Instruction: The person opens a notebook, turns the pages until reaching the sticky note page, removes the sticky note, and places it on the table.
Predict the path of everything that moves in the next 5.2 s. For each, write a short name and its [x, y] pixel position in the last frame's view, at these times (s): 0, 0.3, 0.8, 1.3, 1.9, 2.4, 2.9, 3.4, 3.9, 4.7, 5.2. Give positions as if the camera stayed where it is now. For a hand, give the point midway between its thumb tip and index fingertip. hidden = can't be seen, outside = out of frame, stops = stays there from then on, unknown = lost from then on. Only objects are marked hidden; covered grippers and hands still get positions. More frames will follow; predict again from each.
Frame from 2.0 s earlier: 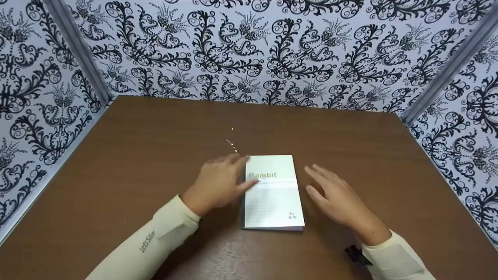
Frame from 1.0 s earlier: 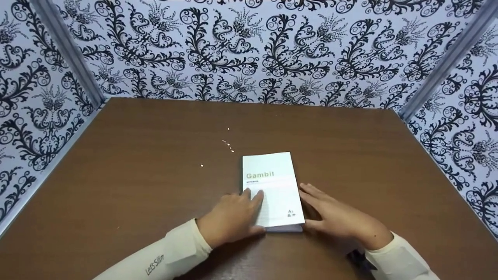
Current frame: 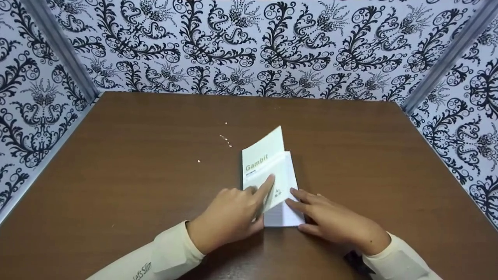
white Gambit notebook: [269, 183] [268, 186] [264, 187] [256, 187] [245, 186] stops
left hand: [269, 198] [270, 181] [253, 173] [233, 171] [216, 175] [235, 200] [245, 210] [249, 211] [253, 212] stops

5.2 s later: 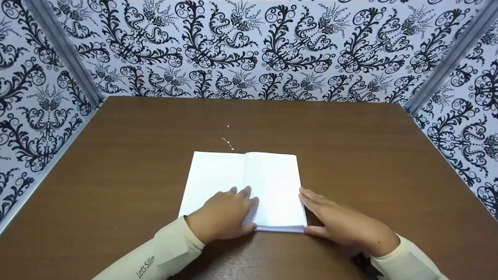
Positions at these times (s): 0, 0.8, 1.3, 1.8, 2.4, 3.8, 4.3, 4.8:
left hand: [258, 214] [254, 216] [257, 209] [254, 193] [233, 174] [197, 188] [194, 193] [200, 188]

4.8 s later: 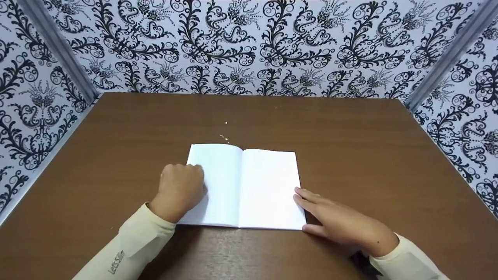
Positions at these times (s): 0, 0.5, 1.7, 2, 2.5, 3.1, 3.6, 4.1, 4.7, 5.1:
left hand: [198, 186] [250, 194] [264, 212] [263, 212] [262, 213] [262, 212] [259, 218] [258, 211] [262, 200] [259, 192]

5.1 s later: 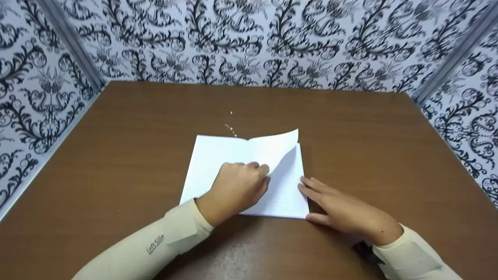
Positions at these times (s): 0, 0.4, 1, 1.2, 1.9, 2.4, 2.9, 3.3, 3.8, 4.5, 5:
left hand: [263, 181] [256, 175] [223, 169] [213, 174] [192, 187] [191, 193] [194, 191] [246, 183] [268, 202] stops

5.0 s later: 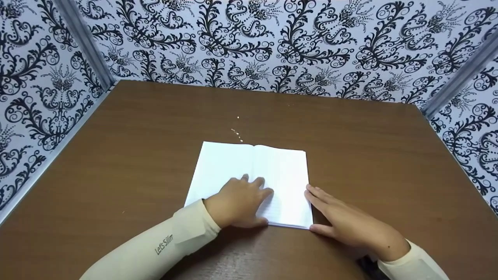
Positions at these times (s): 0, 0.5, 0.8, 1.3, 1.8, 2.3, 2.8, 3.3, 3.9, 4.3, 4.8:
left hand: [269, 210] [268, 209] [268, 208] [266, 206] [274, 201] [280, 177] [266, 169] [242, 168] [211, 179] [201, 187] [200, 194]

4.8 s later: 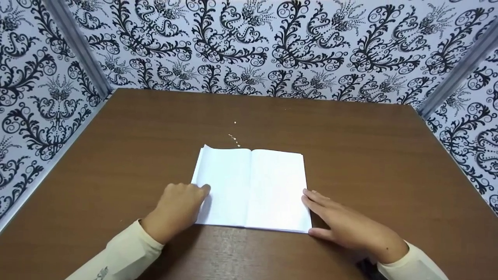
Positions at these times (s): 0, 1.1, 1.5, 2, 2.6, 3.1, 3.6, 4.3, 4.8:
left hand: [197, 199] [266, 213] [275, 216] [274, 214] [267, 214] [273, 201] [276, 174] [231, 178] [211, 192]

